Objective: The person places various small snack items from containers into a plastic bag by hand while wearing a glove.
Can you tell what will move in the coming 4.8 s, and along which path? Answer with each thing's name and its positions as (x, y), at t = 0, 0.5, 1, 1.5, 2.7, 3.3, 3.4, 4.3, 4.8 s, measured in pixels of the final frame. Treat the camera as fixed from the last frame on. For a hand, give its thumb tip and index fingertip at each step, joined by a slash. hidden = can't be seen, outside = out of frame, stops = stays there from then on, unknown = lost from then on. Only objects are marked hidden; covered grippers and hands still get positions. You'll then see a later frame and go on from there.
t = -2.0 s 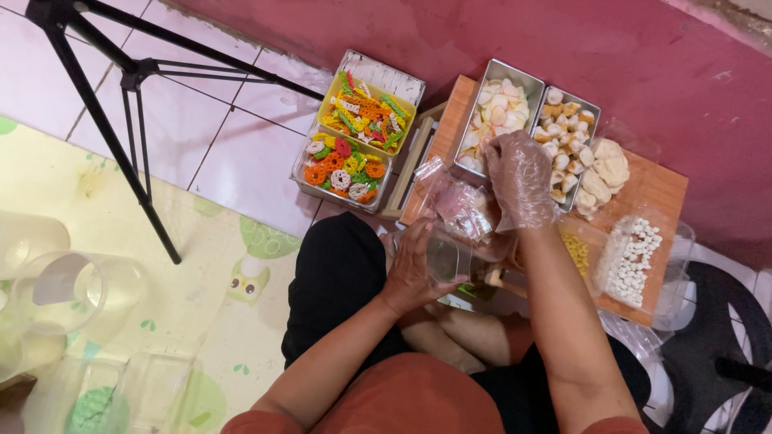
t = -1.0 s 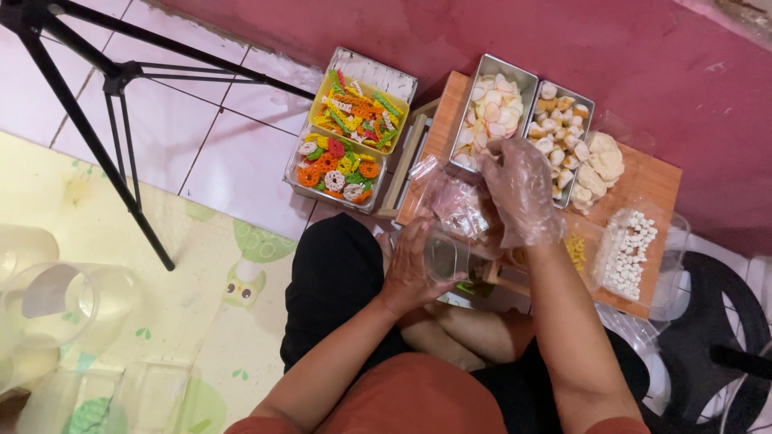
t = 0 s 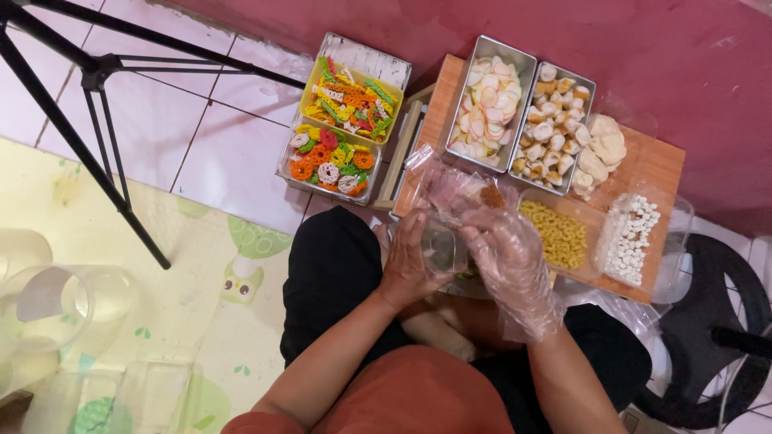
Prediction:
right hand: (461, 228)/(466, 225) (472, 141)/(477, 132) (483, 129)/(488, 125) (491, 144)/(490, 141) (479, 184)/(489, 171) (481, 122)/(485, 113) (479, 126)/(489, 119) (455, 253)/(452, 242) (546, 157)/(557, 142)

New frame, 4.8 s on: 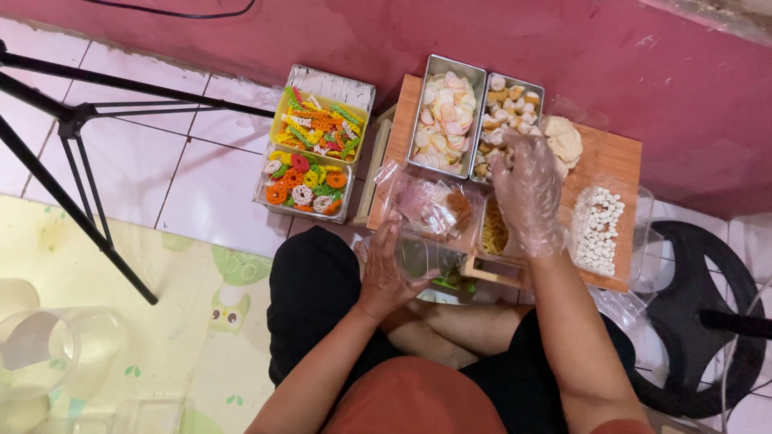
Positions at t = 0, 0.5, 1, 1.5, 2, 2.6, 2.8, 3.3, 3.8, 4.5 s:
right hand: (495, 156)/(503, 142) (491, 138)/(501, 121) (424, 242)/(423, 230) (485, 131)/(490, 104) (496, 125)/(498, 118) (422, 252)/(425, 242) (478, 213)/(479, 211) (568, 156)/(583, 134) (581, 146)/(588, 141) (441, 267)/(449, 247)

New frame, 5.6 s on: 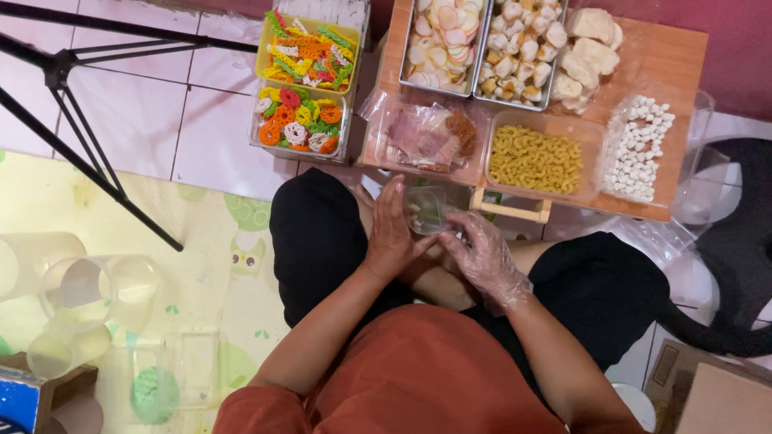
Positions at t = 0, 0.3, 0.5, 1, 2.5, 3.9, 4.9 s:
left hand: (443, 231)/(400, 184) (432, 240)/(398, 182) (403, 208)/(388, 176) (389, 186)/(386, 184) (394, 183)/(383, 180) stops
right hand: (439, 235)/(445, 214) (437, 231)/(437, 217) (435, 231)/(430, 221) (454, 218)/(464, 211) (469, 191)/(480, 189) (447, 209)/(455, 209) (460, 195)/(473, 193)

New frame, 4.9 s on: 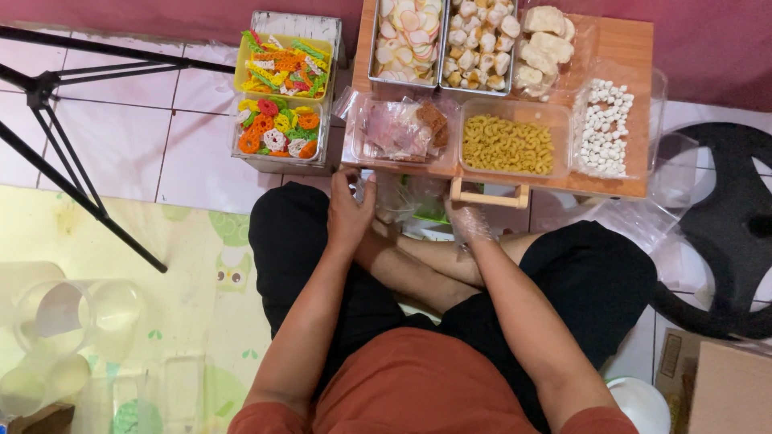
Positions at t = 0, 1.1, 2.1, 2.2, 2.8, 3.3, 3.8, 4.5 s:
small empty clear plastic bag: hidden (404, 206) (428, 209) (429, 209) (435, 215) (434, 213) (436, 208) (435, 204)
left hand: (372, 179)/(357, 174) (365, 179)/(345, 170) (410, 196)/(409, 191) (410, 197)/(409, 193) (433, 220)/(431, 209) (427, 214)/(426, 210) (432, 205)/(429, 200) (435, 198)/(431, 193)
right hand: (442, 192)/(455, 191) (443, 223)/(439, 217) (445, 209)/(446, 198) (443, 209)/(444, 199) (443, 217)/(437, 211) (443, 214)/(436, 205) (440, 213)/(445, 195) (444, 202)/(443, 196)

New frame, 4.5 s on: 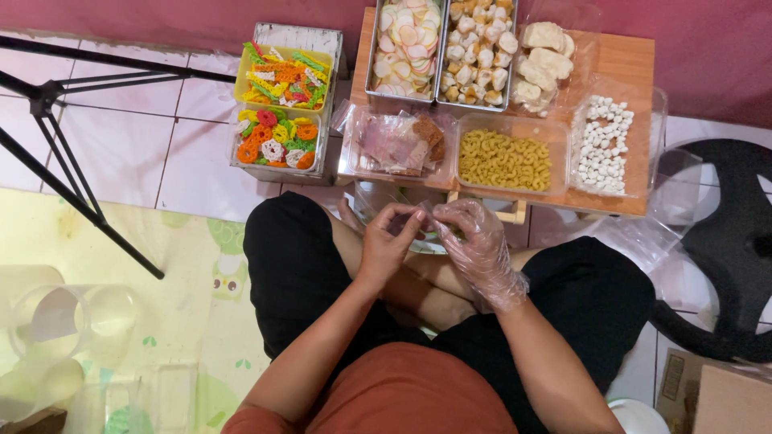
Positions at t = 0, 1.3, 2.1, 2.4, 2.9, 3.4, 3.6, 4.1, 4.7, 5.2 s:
small empty clear plastic bag: (427, 221) (427, 222) (425, 223) (426, 224) (427, 224) (426, 224) (426, 224) (429, 233) (433, 237) (430, 242)
left hand: (427, 215)/(424, 210) (426, 216)/(423, 210) (424, 216)/(424, 211) (425, 216)/(425, 211) (428, 217)/(427, 212) (426, 219)/(425, 214) (425, 219)/(427, 212) (426, 228)/(436, 218) (430, 232)/(438, 217) (428, 243)/(438, 220)
right hand: (436, 220)/(434, 213) (431, 219)/(431, 215) (428, 220)/(434, 219) (428, 222)/(433, 218) (426, 222)/(430, 215) (427, 226)/(430, 220) (428, 226)/(428, 218) (432, 233)/(430, 225) (425, 240)/(423, 233) (428, 247)/(422, 247)

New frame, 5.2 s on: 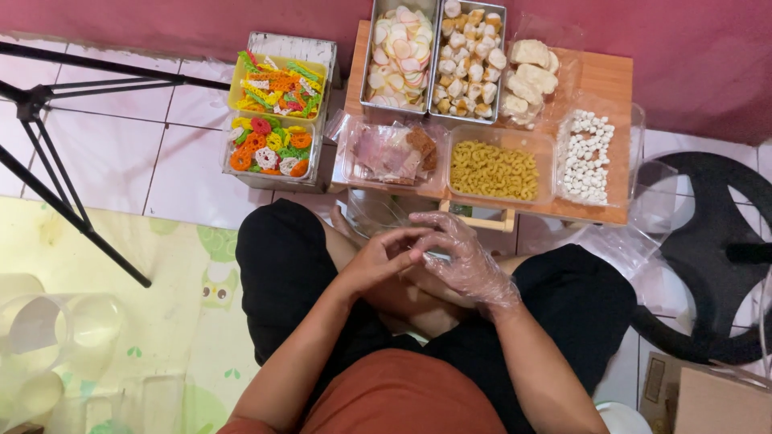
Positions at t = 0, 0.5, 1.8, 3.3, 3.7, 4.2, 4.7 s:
small empty clear plastic bag: (422, 250) (422, 249) (409, 249) (478, 170) (488, 164) stops
left hand: (420, 251)/(429, 228) (426, 259)/(425, 236) (426, 265)/(427, 232) (497, 175)/(487, 145) (507, 171)/(494, 142) stops
right hand: (420, 255)/(414, 255) (414, 259)/(407, 250) (415, 260)/(420, 253) (487, 166)/(489, 158) (501, 161)/(494, 152) (511, 150)/(508, 135) (508, 149)/(507, 136)

